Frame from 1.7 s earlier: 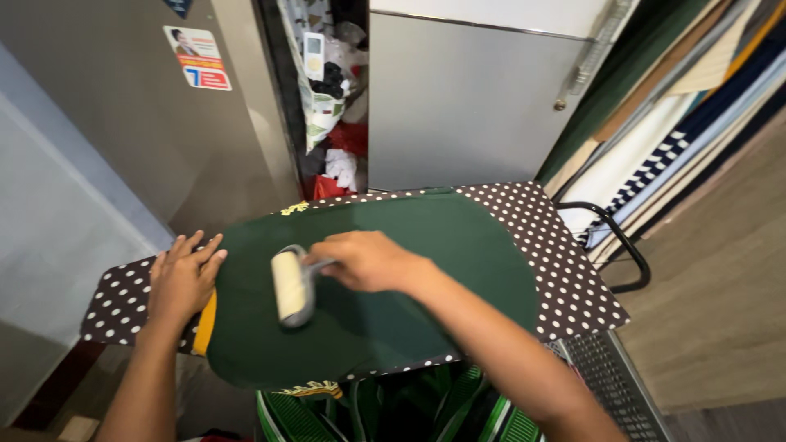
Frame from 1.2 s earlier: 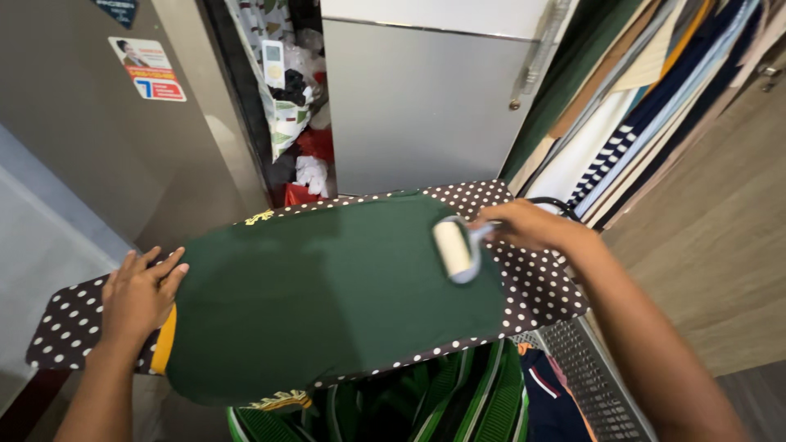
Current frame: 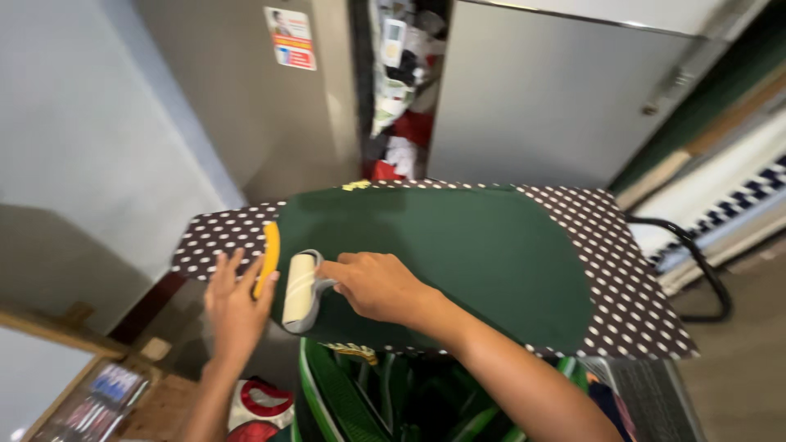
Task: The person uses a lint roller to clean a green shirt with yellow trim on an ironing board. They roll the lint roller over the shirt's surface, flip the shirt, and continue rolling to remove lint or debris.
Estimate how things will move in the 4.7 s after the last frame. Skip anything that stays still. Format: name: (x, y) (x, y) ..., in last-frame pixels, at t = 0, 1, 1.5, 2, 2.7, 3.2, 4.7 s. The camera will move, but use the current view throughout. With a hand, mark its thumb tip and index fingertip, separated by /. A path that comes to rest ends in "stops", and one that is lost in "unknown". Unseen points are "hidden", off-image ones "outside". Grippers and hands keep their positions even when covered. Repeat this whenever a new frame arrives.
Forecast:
green shirt with yellow trim: (430, 264) (420, 267) (386, 255) (408, 293) (411, 227) (382, 132) (370, 203)
grey-handled lint roller: (305, 290) (642, 303) (602, 210) stops
left hand: (275, 278)/(262, 258) (295, 266)/(281, 270) (238, 185)/(229, 167) (420, 220)/(428, 188) (295, 163)/(292, 157) outside (259, 257)/(276, 240)
right hand: (338, 290)/(322, 276) (693, 313)/(677, 288) (611, 231)/(629, 214) (413, 240)/(413, 158) (481, 158)/(505, 136) outside (507, 187)/(498, 176)

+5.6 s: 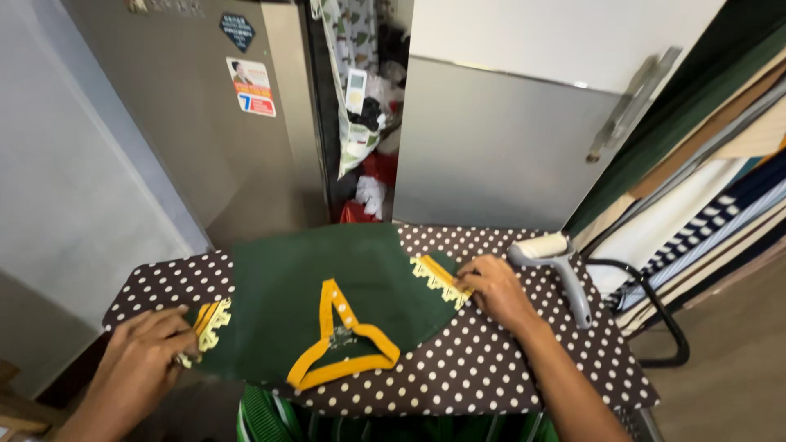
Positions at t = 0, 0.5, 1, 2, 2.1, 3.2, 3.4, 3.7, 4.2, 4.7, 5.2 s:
green shirt with yellow trim: (322, 289) (317, 291) (315, 293) (315, 295) (313, 296) (300, 291) (293, 285) stops
grey-handled lint roller: (545, 253) (545, 253) (545, 253) (545, 253) (545, 253) (539, 251) (471, 276) (428, 267) (440, 279) (474, 320) (440, 278)
left hand: (179, 363)/(197, 346) (412, 360)/(407, 341) (409, 374)/(404, 371) (446, 339)/(412, 266) (446, 341)/(412, 267) (403, 267)/(408, 254) (394, 269)/(401, 264) stops
right hand: (470, 287)/(459, 285) (477, 288)/(457, 275) (482, 290)/(464, 282) (436, 293)/(442, 260) (437, 293)/(442, 260) (552, 265)/(565, 258) (500, 286)/(503, 273) (448, 281)/(452, 269) (459, 295)/(464, 280) (494, 337)/(499, 323) (457, 296)/(464, 287)

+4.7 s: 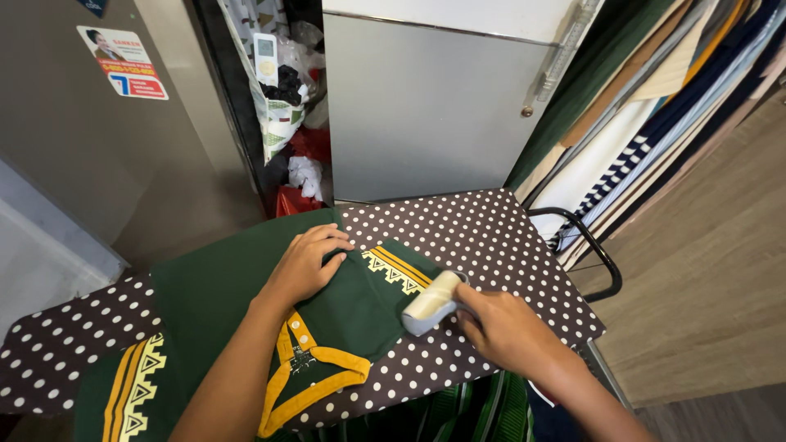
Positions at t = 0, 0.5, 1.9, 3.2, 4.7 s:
grey-handled lint roller: (435, 303) (393, 263) (389, 260) (407, 268) (412, 253)
right hand: (457, 317)/(461, 302) (413, 280)/(420, 268) (408, 272)/(413, 259) (433, 255)/(424, 247) (437, 241)/(424, 230)

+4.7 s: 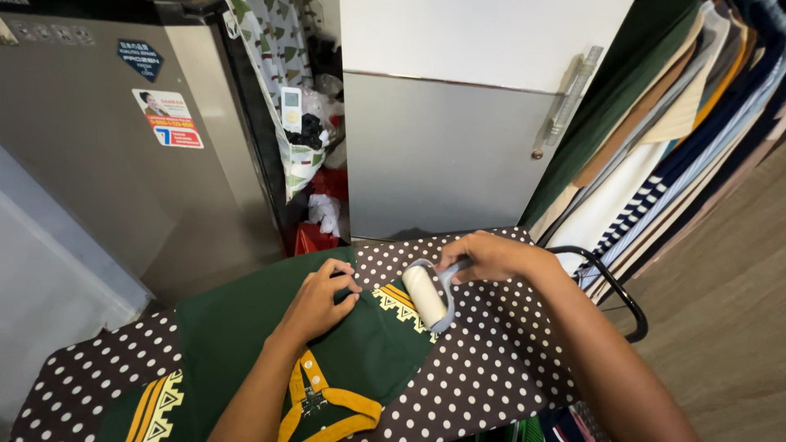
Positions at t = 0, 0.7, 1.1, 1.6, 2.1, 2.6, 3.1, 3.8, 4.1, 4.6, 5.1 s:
grey-handled lint roller: (429, 295) (396, 309) (427, 299) (426, 298) (429, 296) (402, 296) (408, 294) (388, 302) (389, 302) (447, 284) (415, 338)
right hand: (453, 283)/(440, 272) (422, 297)/(412, 287) (447, 281)/(441, 279) (447, 281)/(441, 280) (445, 280)/(440, 275) (418, 276)/(414, 271) (421, 275)/(416, 271) (408, 283)/(403, 277) (408, 282)/(403, 276) (467, 266)/(460, 264) (432, 320)/(426, 313)

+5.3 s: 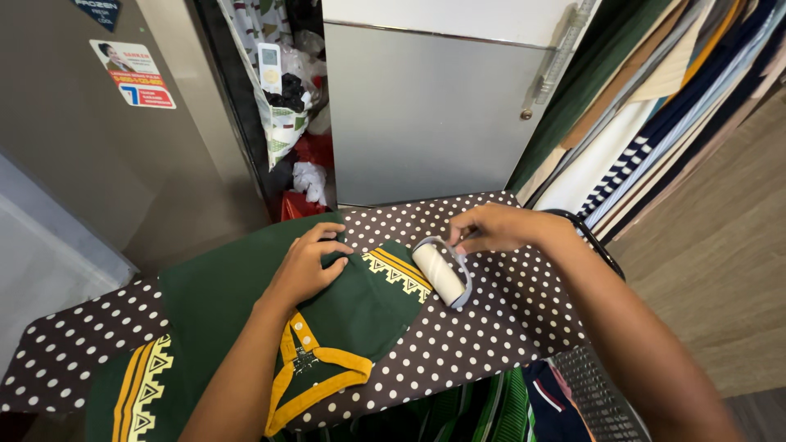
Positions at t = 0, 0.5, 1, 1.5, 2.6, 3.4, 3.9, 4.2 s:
grey-handled lint roller: (442, 271) (423, 281) (441, 260) (408, 267) (377, 277) (377, 260) (378, 258) (369, 264)
right hand: (458, 254)/(450, 247) (436, 266)/(429, 259) (462, 238)/(453, 236) (423, 246)/(417, 242) (396, 257)/(393, 253) (396, 240)/(392, 234) stops

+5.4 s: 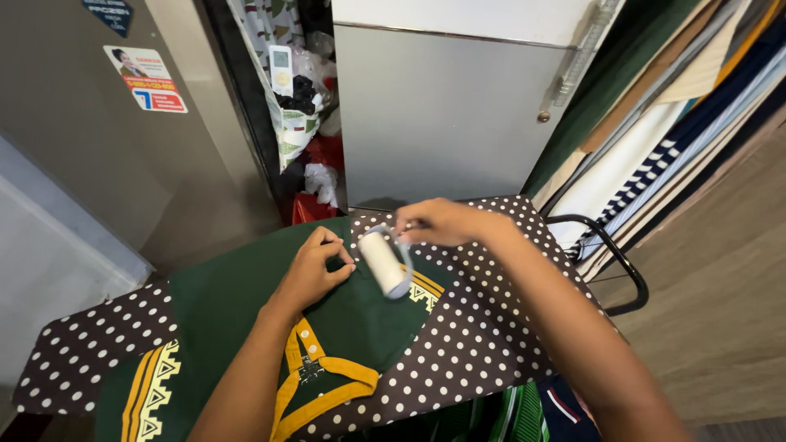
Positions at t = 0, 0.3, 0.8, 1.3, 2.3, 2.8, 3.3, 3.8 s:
green shirt with yellow trim: (243, 301) (242, 301) (243, 300) (243, 300) (239, 302) (249, 299) (278, 322) (287, 212)
grey-handled lint roller: (386, 262) (405, 254) (438, 271) (444, 270) (469, 258) (500, 229) (515, 225) (510, 220)
left hand: (352, 269)/(348, 260) (351, 271)/(347, 261) (352, 270)/(360, 253) (351, 270)/(357, 259) (358, 285)/(352, 265) (369, 280)/(354, 264) (348, 227)/(339, 217) (150, 106)/(157, 113)
right hand: (403, 241)/(402, 235) (426, 235)/(420, 231) (458, 249)/(450, 248) (459, 254)/(452, 248) (501, 248)/(493, 246) (525, 245)/(533, 244) (529, 240)/(553, 232) (346, 334)/(353, 290)

